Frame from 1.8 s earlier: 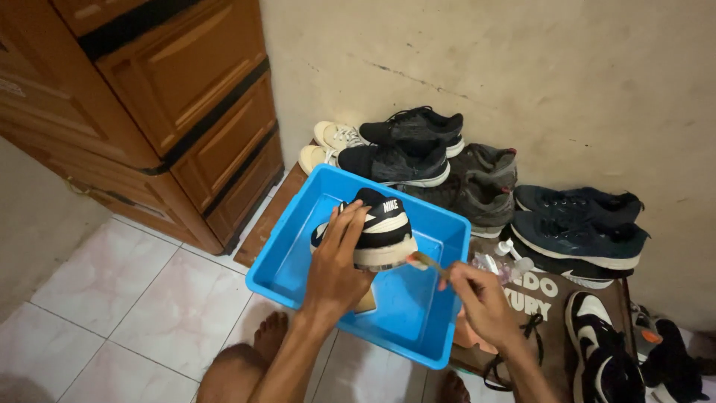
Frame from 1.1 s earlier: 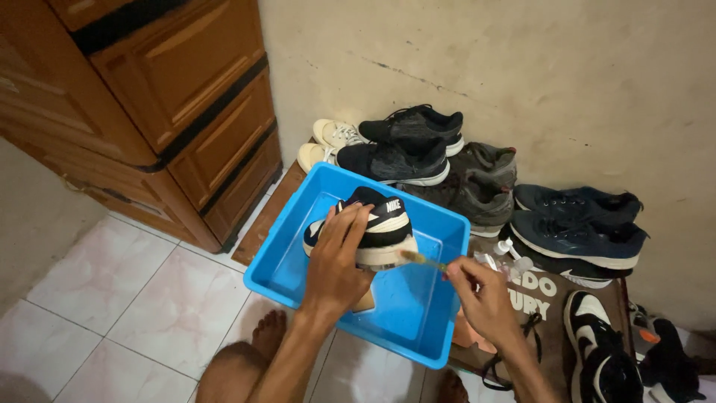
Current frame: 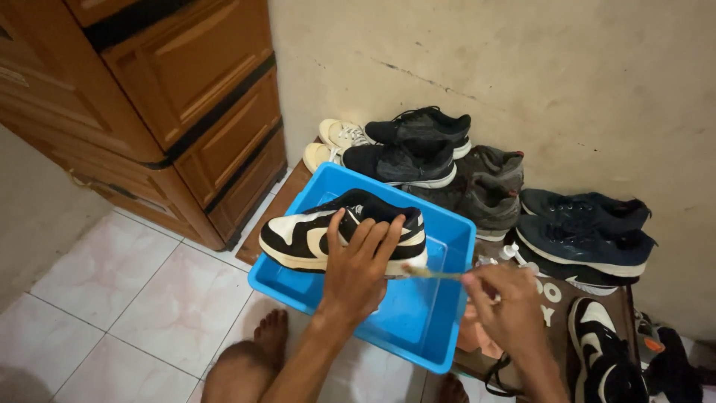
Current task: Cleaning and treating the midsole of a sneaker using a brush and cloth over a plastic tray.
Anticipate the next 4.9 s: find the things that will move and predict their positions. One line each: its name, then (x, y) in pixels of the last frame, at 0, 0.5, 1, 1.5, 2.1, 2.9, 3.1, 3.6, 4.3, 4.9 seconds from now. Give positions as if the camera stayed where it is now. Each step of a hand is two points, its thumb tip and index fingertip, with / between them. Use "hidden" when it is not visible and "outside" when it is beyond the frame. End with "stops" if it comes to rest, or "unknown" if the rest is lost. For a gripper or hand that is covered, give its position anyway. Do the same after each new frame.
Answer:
black and white Nike sneaker: (346, 235) (344, 236) (343, 235) (353, 229) (368, 226) (379, 225) (378, 224) (377, 225) (373, 229) (374, 231)
yellowish toothbrush: (440, 274) (425, 277) (435, 274) (432, 273) (445, 265) (443, 255) (443, 254) (444, 257) (442, 262) (438, 270)
left hand: (383, 252)/(401, 215) (389, 247)/(401, 215) (381, 251)/(398, 213) (381, 251)/(390, 208) (384, 254)/(375, 208) (382, 250)/(372, 206) (382, 250)/(368, 205) (388, 257)/(368, 209) (390, 263)/(382, 212) (392, 263)/(387, 215)
right hand: (463, 281)/(466, 284) (446, 282)/(449, 284) (459, 280)/(463, 283) (452, 275)/(450, 292) (464, 268)/(461, 281) (458, 258)/(459, 279) (455, 256)/(452, 280) (459, 264)/(454, 274) (455, 264)/(453, 271) (453, 274)/(451, 297)

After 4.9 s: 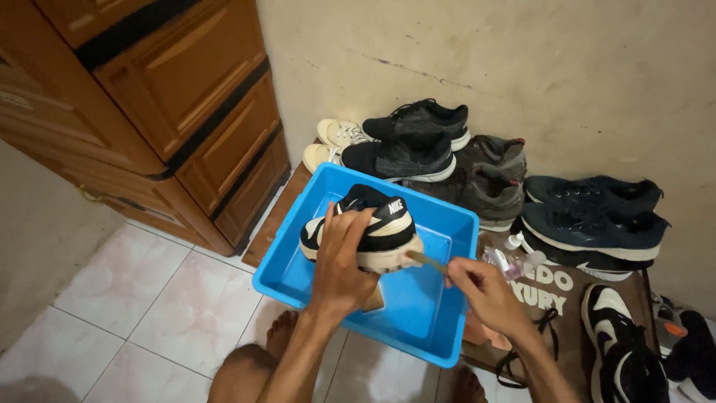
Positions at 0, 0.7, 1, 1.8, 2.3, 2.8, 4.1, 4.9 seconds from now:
black and white Nike sneaker: (366, 228) (358, 229) (354, 231) (347, 233) (333, 234) (336, 234) (336, 230) (354, 223)
yellowish toothbrush: (435, 264) (440, 267) (433, 272) (449, 257) (429, 268) (433, 265) (425, 266) (436, 261)
left hand: (386, 260)/(376, 212) (371, 258)/(380, 211) (373, 256)/(379, 211) (370, 252)/(384, 212) (373, 244)/(387, 213) (373, 249)/(388, 216) (388, 247)/(378, 206) (377, 250)/(379, 210)
right hand: (450, 267)/(449, 291) (463, 260)/(465, 274) (453, 265)/(457, 280) (469, 253)/(478, 272) (449, 266)/(455, 272) (453, 263)/(457, 268) (446, 266)/(449, 274) (454, 260)/(453, 273)

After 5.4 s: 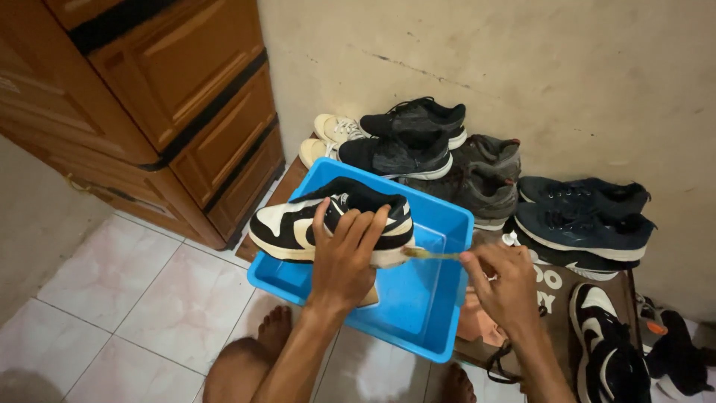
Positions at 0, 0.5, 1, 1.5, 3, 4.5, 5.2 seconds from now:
black and white Nike sneaker: (336, 224) (338, 226) (359, 219) (379, 219) (370, 222) (375, 222) (385, 225)
yellowish toothbrush: (441, 255) (414, 271) (454, 259) (433, 269) (445, 260) (441, 263) (451, 253)
left hand: (370, 238)/(386, 207) (377, 244)/(391, 209) (378, 243)/(388, 207) (402, 249)/(376, 203) (375, 246)/(383, 207) (390, 250)/(383, 209) (378, 247)/(377, 211)
right hand: (460, 257)/(467, 266) (436, 271)/(444, 274) (476, 259)/(475, 272) (451, 266)/(451, 280) (464, 257)/(463, 271) (461, 261)/(463, 273) (467, 248)/(470, 273)

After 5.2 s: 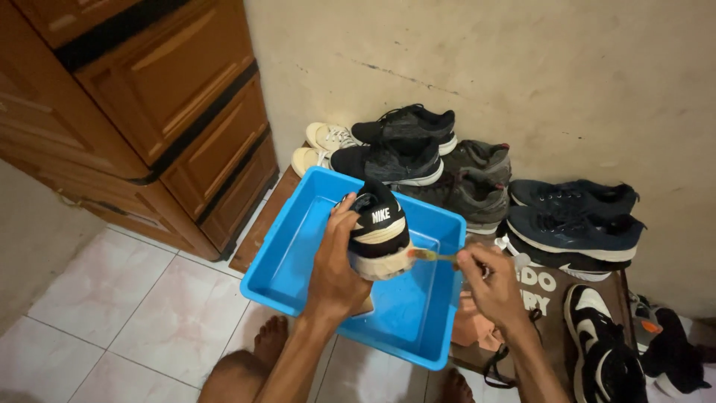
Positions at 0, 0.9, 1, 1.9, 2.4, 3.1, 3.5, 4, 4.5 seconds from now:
black and white Nike sneaker: (375, 231) (333, 232) (331, 233) (364, 230) (373, 231) stops
yellowish toothbrush: (442, 256) (434, 261) (420, 265) (449, 259) (447, 262) (448, 260) (449, 255) (439, 251) (431, 250)
left hand: (369, 253)/(366, 218) (363, 247)/(375, 215) (364, 249)/(377, 217) (372, 263)/(372, 220) (380, 264)/(369, 218) (387, 263)/(370, 219) stops
right hand: (458, 251)/(462, 276) (454, 258)/(461, 266) (443, 264)/(447, 274) (467, 257)/(467, 272) (465, 258)/(464, 274) (458, 257)/(455, 276) (459, 252)/(453, 271) (447, 248)/(442, 276) (438, 250)/(437, 281)

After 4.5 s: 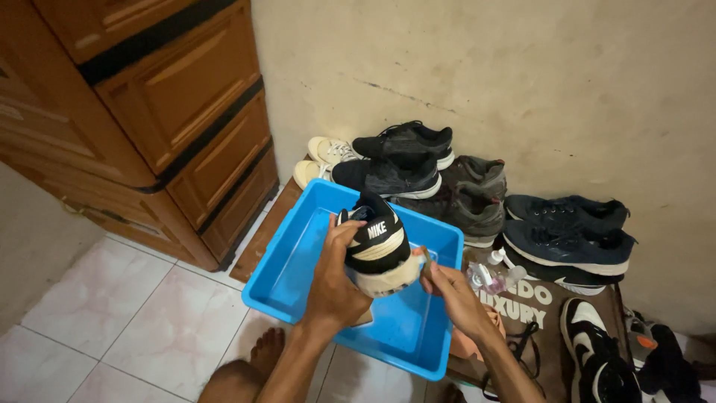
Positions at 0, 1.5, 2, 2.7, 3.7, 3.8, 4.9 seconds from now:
black and white Nike sneaker: (377, 244) (340, 241) (338, 246) (344, 244) (371, 243) stops
yellowish toothbrush: (428, 262) (431, 260) (423, 269) (430, 265) (433, 278) (439, 268) (433, 273)
left hand: (385, 277)/(365, 231) (361, 263)/(361, 216) (371, 267)/(363, 216) (377, 269)/(366, 217) (386, 271)/(367, 231) stops
right hand: (435, 262)/(434, 293) (446, 269)/(440, 292) (442, 272)/(443, 294) (446, 269)/(445, 293) (448, 272)/(448, 294) (455, 268)/(451, 287) (445, 272)/(450, 305)

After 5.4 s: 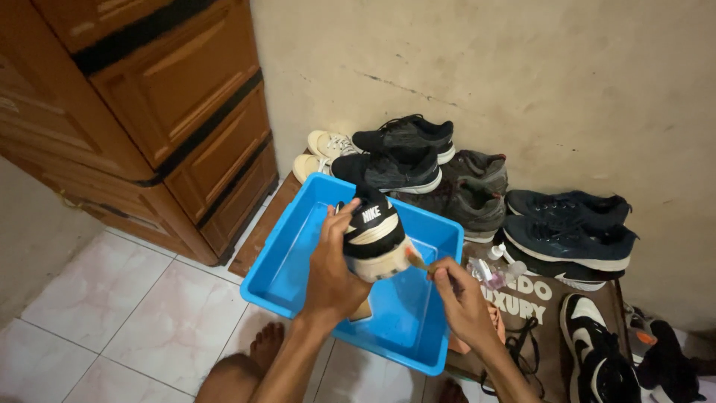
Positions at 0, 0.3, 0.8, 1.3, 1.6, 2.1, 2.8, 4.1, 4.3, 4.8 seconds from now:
black and white Nike sneaker: (373, 234) (371, 233) (357, 233) (341, 235) (338, 235) (342, 235) (361, 234) (380, 235) stops
yellowish toothbrush: (427, 268) (445, 255) (425, 277) (433, 265) (428, 267) (430, 268) (425, 273) (440, 268) (432, 279) (427, 278)
left hand: (385, 258)/(361, 218) (384, 262)/(360, 219) (370, 258)/(364, 219) (364, 258)/(370, 217) (367, 261)/(371, 217) (370, 259)/(372, 216) (381, 262)/(369, 219) (380, 268)/(368, 216) stops
right hand: (437, 271)/(426, 283) (458, 264)/(450, 284) (441, 278)/(437, 297) (453, 270)/(453, 288) (451, 270)/(451, 277) (457, 269)/(462, 281) (446, 274)/(445, 288) (457, 269)/(452, 282) (448, 276)/(445, 294) (444, 275)/(443, 295)

